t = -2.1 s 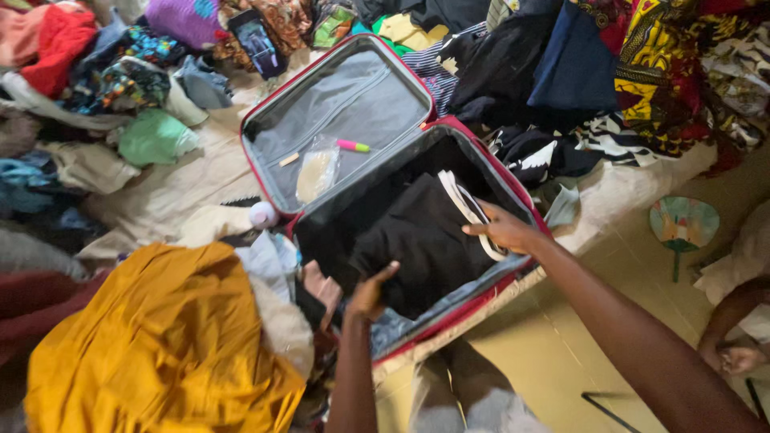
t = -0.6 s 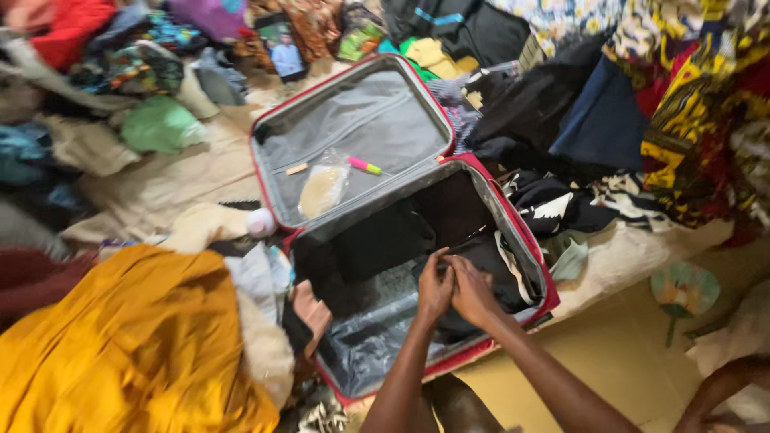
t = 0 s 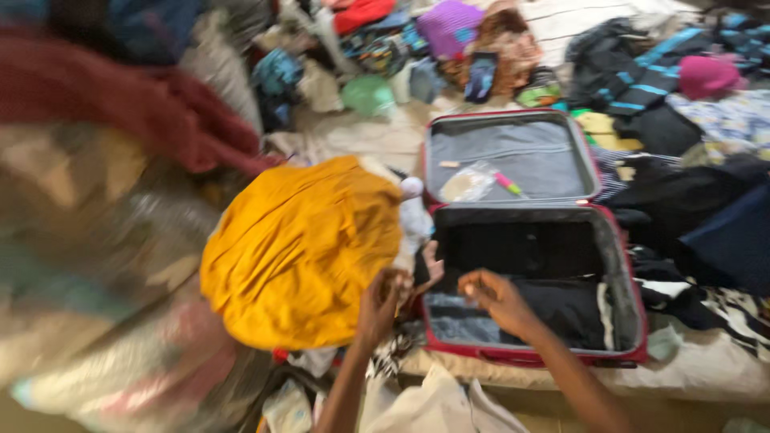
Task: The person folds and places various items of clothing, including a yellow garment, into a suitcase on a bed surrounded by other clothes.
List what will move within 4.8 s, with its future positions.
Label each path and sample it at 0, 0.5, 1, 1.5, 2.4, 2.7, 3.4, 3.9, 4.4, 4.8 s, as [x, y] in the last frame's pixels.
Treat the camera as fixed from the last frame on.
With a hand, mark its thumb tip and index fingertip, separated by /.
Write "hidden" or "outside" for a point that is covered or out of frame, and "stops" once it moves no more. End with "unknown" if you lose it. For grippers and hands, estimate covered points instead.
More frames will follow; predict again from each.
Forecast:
yellow garment: [303, 253] [294, 242] [285, 232] [383, 217] [311, 230] [361, 216] [402, 172] [452, 209] [407, 219] [425, 191]
left hand: [404, 279]/[408, 276] [280, 282]/[250, 236] [284, 284]/[274, 202] [326, 238]/[318, 221] [335, 217]/[337, 199] [319, 279]/[289, 217] [387, 273]/[366, 220] [374, 242]/[373, 220] [331, 237]/[301, 194] [304, 175]/[300, 152]
right hand: [469, 289]/[463, 285] [297, 260]/[286, 228] [352, 219]/[378, 180] [496, 203]/[494, 196] [364, 248]/[367, 216] [496, 175]/[509, 157] [462, 206]/[485, 187] [540, 221]/[568, 210] [416, 245]/[421, 218] [460, 189]/[473, 179]

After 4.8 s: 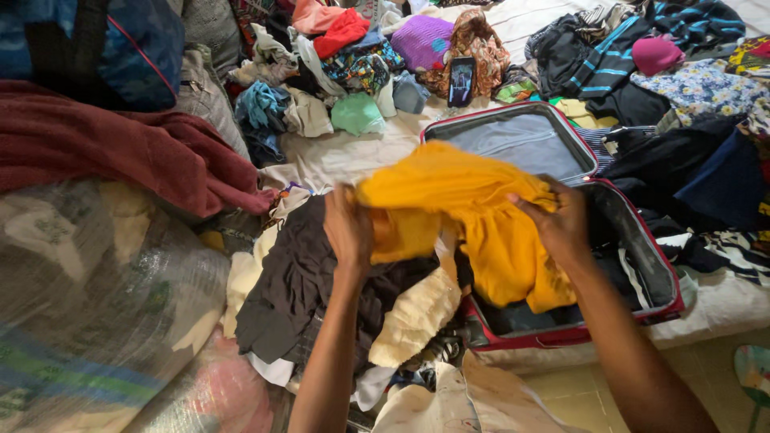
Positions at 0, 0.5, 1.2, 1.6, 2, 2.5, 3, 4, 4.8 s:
yellow garment: [469, 210] [416, 259] [405, 270] [400, 264] [399, 265] [415, 266] [413, 210] [392, 271] [403, 269]
left hand: [356, 209]/[352, 188] [244, 268]/[231, 262] [307, 301]/[292, 280] [341, 301]/[336, 281] [337, 270]/[338, 256] [348, 312]/[350, 292] [303, 166]/[303, 149] [368, 228]/[363, 215] [346, 223]/[347, 210]
right hand: [513, 202]/[519, 193] [396, 330]/[382, 314] [408, 255]/[408, 234] [399, 299]/[396, 275] [421, 264]/[425, 259] [447, 304]/[437, 262] [454, 188]/[448, 162] [428, 233]/[417, 210] [493, 255]/[490, 239]

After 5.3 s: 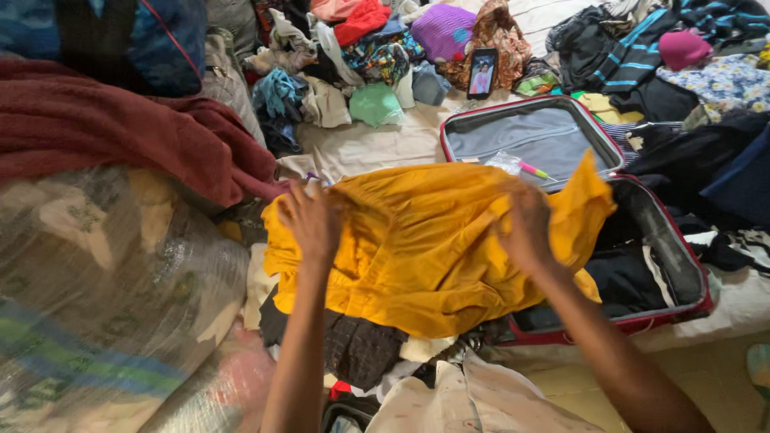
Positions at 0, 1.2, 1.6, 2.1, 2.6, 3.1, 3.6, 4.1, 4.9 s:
yellow garment: [427, 247] [404, 253] [411, 242] [444, 182] [423, 258] [410, 253] [411, 241] [413, 255] [401, 277]
left hand: [336, 205]/[316, 182] [338, 316]/[351, 294] [332, 281]/[337, 260] [295, 170]/[285, 152] [309, 329]/[302, 311] [366, 165]/[353, 168] [384, 173]/[382, 170] [369, 225]/[361, 201] [352, 248]/[343, 216]
right hand: [491, 216]/[504, 187] [434, 340]/[445, 309] [499, 291]/[507, 267] [587, 169]/[615, 177] [515, 313]/[502, 304] [465, 224]/[462, 219] [442, 169]/[423, 148] [464, 211]/[457, 195] [450, 246]/[450, 230]

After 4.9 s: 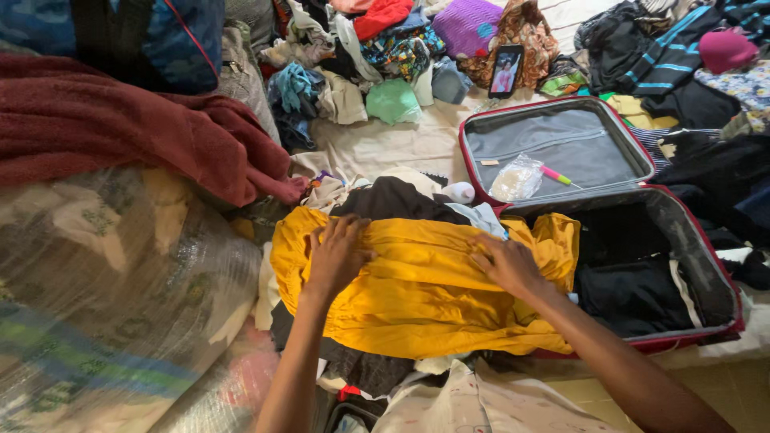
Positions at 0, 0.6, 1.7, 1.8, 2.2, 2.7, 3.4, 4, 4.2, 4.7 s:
yellow garment: [421, 286] [413, 282] [441, 274] [449, 278] [459, 287] [474, 280] [500, 270] [494, 272] [502, 274] [484, 281]
left hand: [373, 255]/[366, 221] [366, 239]/[362, 226] [502, 234]/[494, 220] [507, 240]/[501, 224] [509, 262]/[505, 245] [506, 228]/[507, 215] [587, 233]/[605, 219] [587, 229]/[575, 215] [564, 224]/[551, 216] [576, 248]/[572, 237]
right hand: [472, 256]/[473, 240] [464, 239]/[464, 235] [511, 236]/[509, 217] [533, 251]/[524, 232] [582, 250]/[576, 230] [626, 237]/[635, 232] [634, 254]/[648, 235] [657, 265]/[664, 260] [753, 238]/[759, 234] [623, 241]/[583, 260]

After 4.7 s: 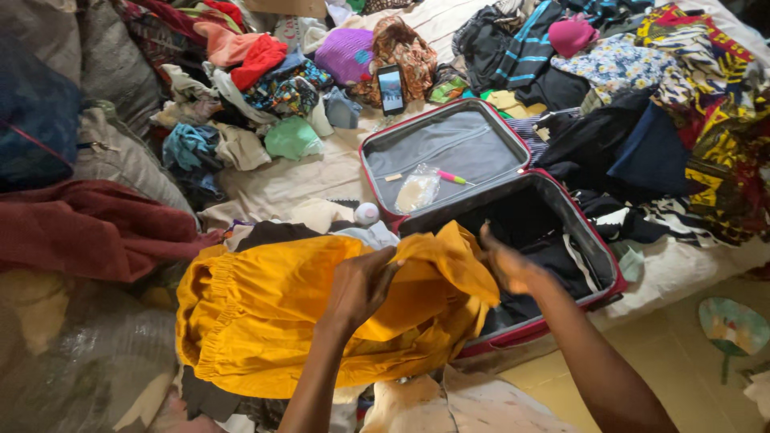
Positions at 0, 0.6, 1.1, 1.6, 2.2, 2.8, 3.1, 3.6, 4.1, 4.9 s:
yellow garment: [349, 313] [356, 306] [372, 288] [372, 270] [357, 236] [344, 257] [325, 265] [316, 296] [320, 300] [323, 292]
left hand: [398, 266]/[395, 257] [382, 266]/[384, 250] [405, 241]/[393, 230] [411, 200]/[402, 196] [290, 173]/[272, 181] [245, 230]/[223, 220] [275, 290]/[260, 265] [222, 397]/[201, 364] [274, 393]/[257, 382] [339, 372]/[326, 361]
right hand: [485, 235]/[461, 260] [573, 196]/[573, 170] [665, 169]/[667, 141] [604, 111]/[616, 106] [527, 96]/[542, 79] [300, 274]/[290, 248] [310, 282]/[298, 261] [323, 394]/[318, 361] [371, 349]/[373, 342] [357, 392]/[362, 388]

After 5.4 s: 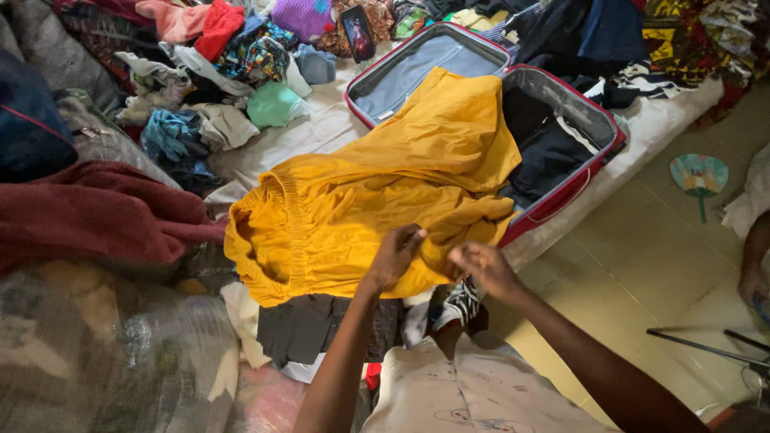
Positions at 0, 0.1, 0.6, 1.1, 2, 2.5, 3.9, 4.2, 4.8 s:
yellow garment: [385, 198] [383, 199] [387, 193] [400, 208] [406, 198] [408, 201] [423, 186] [419, 190] [426, 185]
left hand: [425, 233]/[422, 242] [425, 237]/[423, 235] [440, 293]/[445, 282] [436, 299]/[435, 296] [554, 197]/[545, 189] [536, 172]/[530, 172] [557, 163]/[543, 157] [545, 166]/[527, 167] [494, 219]/[488, 211]
right hand: [456, 259]/[451, 263] [466, 235]/[458, 242] [506, 174]/[496, 175] [597, 187]/[590, 178] [590, 195]/[584, 176] [590, 185]/[579, 175] [661, 108]/[673, 78] [651, 120]/[660, 108] outside

